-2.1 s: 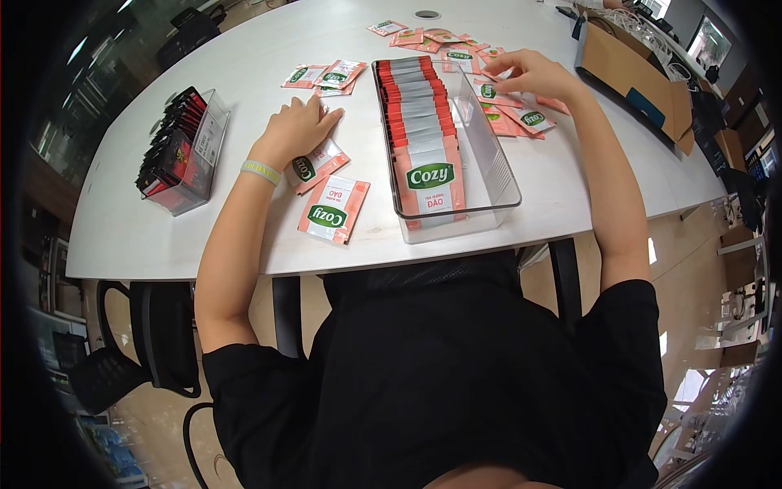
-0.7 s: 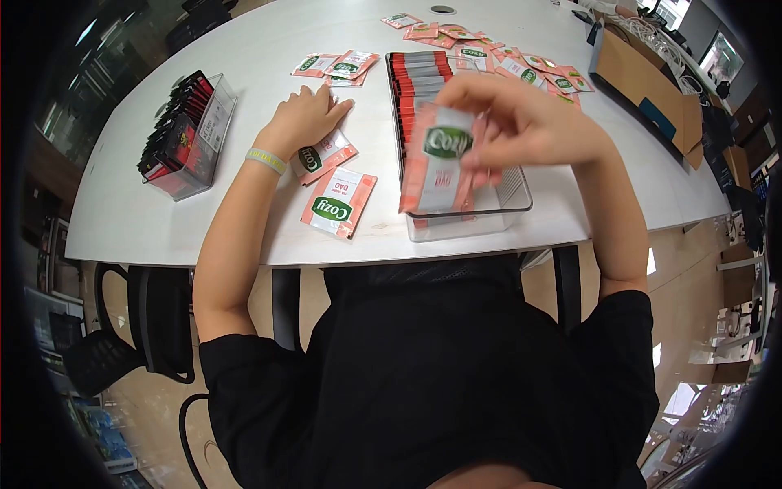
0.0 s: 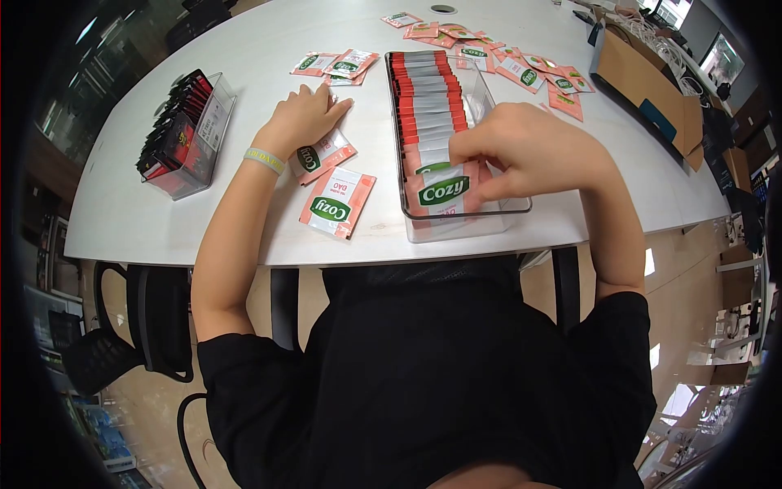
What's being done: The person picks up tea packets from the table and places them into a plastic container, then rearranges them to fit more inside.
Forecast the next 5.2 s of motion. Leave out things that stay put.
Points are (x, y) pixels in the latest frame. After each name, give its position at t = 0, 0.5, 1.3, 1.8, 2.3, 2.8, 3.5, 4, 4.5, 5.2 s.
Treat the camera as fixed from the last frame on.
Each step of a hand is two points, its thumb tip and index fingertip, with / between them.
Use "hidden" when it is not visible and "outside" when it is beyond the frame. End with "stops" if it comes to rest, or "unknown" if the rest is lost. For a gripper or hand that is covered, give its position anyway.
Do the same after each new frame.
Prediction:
pink Cozy tea packet: hidden hidden (504, 129) (504, 134) (511, 71) (466, 167) (460, 193) (461, 191) (439, 196) (437, 195)
pink Cozy tea packet: (548, 105) (548, 105) (548, 105) (548, 105) (548, 105) (548, 105) (548, 105) (548, 105) (538, 105) (531, 105)
right hand: (475, 202)/(476, 167) (472, 137)/(495, 113) (510, 144)/(513, 132) (513, 134)/(508, 128) (523, 59)/(534, 43) (472, 155)/(467, 139) (475, 180)/(484, 163) (485, 202)/(486, 157) (462, 183)/(485, 136) (527, 102)/(551, 95)

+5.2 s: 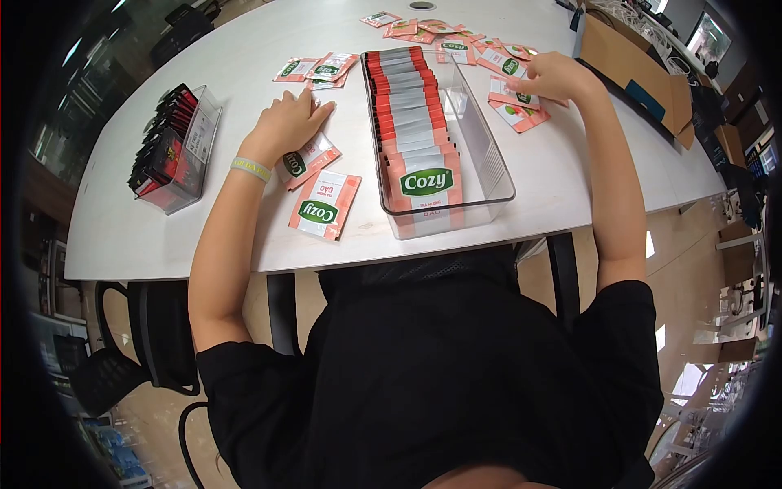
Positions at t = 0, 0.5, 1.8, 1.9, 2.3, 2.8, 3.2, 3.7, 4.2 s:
pink Cozy tea packet: (514, 94) (489, 41) (430, 188) (430, 188) (430, 188) (430, 188) (430, 188) (430, 188) hidden
pink Cozy tea packet: (519, 115) (519, 115) (540, 127) (543, 123) (496, 100) (487, 101) (490, 105) (491, 32) (430, 193)
right hand: (509, 91)/(534, 83) (493, 52)/(495, 22) (529, 129)/(523, 99) (531, 126)/(522, 100) (489, 94)/(484, 69) (498, 112)/(490, 102) (497, 115)/(493, 105) (494, 46)/(486, 27) (459, 198)/(436, 162)

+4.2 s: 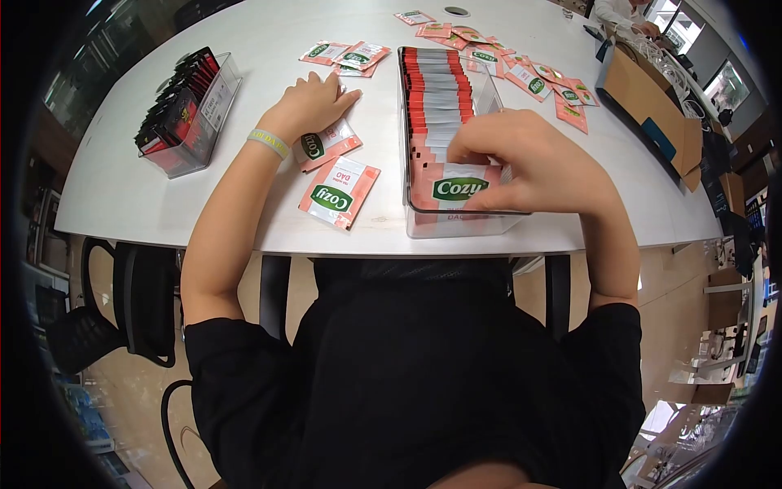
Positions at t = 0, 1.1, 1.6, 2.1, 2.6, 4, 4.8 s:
pink Cozy tea packet: (530, 81) (530, 81) (530, 81) (530, 80) (535, 46) (474, 193) (439, 192)
right hand: (480, 205)/(464, 167) (437, 189)/(405, 97) (528, 72)/(535, 31) (527, 87)/(540, 80) (549, 56)/(548, 41) (495, 183)/(482, 146) (456, 180)/(486, 156)

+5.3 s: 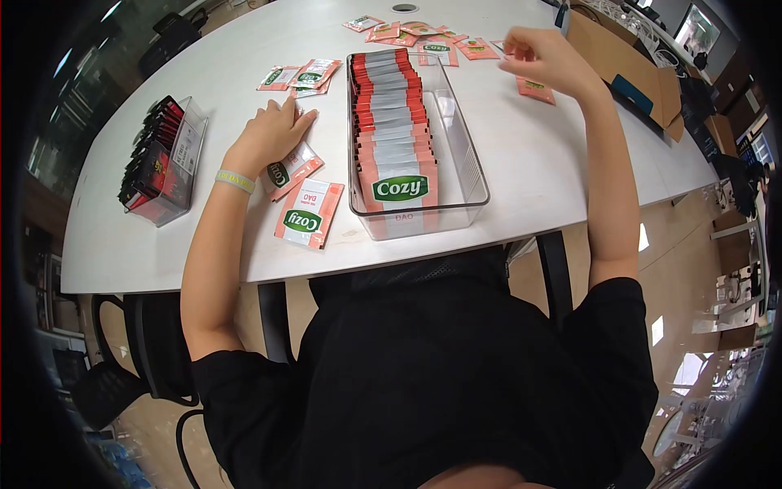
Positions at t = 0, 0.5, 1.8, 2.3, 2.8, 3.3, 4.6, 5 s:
pink Cozy tea packet: (535, 89) (515, 77) (416, 196) (402, 204) (393, 216) stops
pink Cozy tea packet: (520, 65) (520, 65) (520, 65) (520, 65) (510, 75) (504, 81) (501, 100) (431, 162)
right hand: (504, 63)/(519, 56) (517, 82)/(503, 72) (444, 165)/(434, 154) (437, 192)/(425, 178) (454, 133)/(439, 120) (499, 81)/(502, 61) (498, 85)/(490, 58) (438, 153)/(427, 126)

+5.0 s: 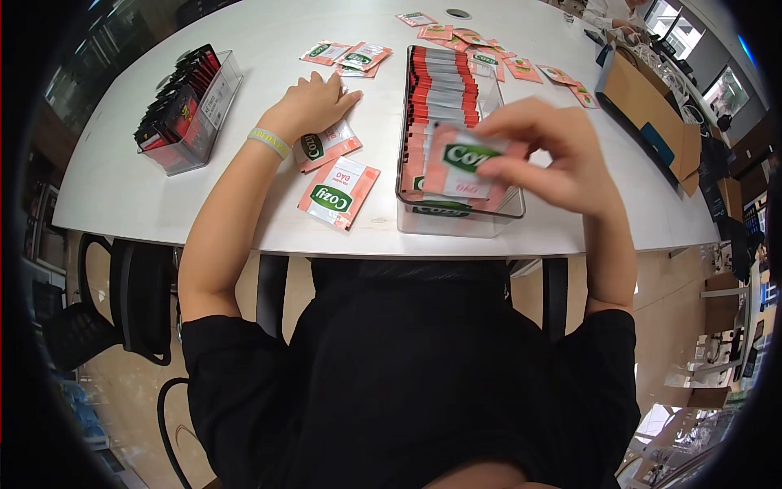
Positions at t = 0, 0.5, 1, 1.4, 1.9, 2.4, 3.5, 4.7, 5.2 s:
pink Cozy tea packet: (470, 167) (445, 196) (433, 196) (434, 196) (434, 196) (434, 196) hidden hidden hidden
pink Cozy tea packet: (486, 65) (486, 65) (486, 65) (486, 65) (519, 110) (527, 117) (442, 174) hidden hidden
left hand: (358, 95)/(332, 86) (358, 96)/(333, 85) (355, 97)/(333, 84) (354, 96)/(335, 78) (356, 95)/(335, 77) (356, 96)/(334, 82) (356, 97)/(333, 86) (354, 97)/(335, 75) (356, 81)/(338, 59)
right hand: (495, 160)/(492, 132) (468, 194)/(465, 183) (469, 191)/(470, 174) (500, 81)/(503, 49) (497, 91)/(506, 67) (520, 128)/(523, 101) (467, 179)/(454, 157) (514, 85)/(527, 63) (528, 92)/(518, 79)

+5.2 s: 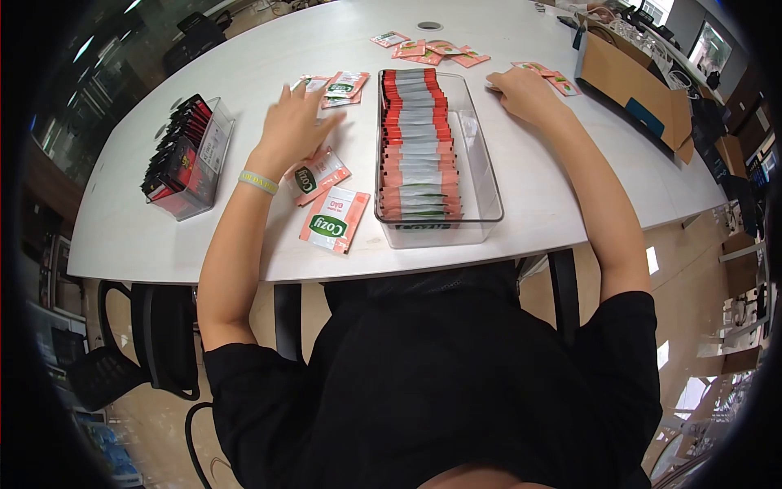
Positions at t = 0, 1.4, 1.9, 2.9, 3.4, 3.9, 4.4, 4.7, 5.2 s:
clear plastic container of tea packets: (436, 158) (436, 158) (436, 158) (420, 162) (425, 158) (428, 157) stops
pink Cozy tea packet: (495, 86) (419, 184) (425, 189) (399, 176) (402, 184) (380, 191) (390, 186) hidden hidden
left hand: (337, 111)/(318, 93) (293, 60)/(329, 36) (346, 83)/(347, 83) (378, 106)/(388, 119) (366, 145)/(384, 133) (352, 144)/(374, 132) (435, 82)/(425, 54) (490, 124)/(481, 79) unknown
right hand: (505, 92)/(493, 81) (438, 179)/(438, 163) (447, 185)/(429, 157) (415, 165)/(386, 82) (480, 71)/(467, 67) (501, 69)/(484, 55) (502, 66)/(481, 52) (505, 73)/(483, 57) (505, 80)/(482, 68)

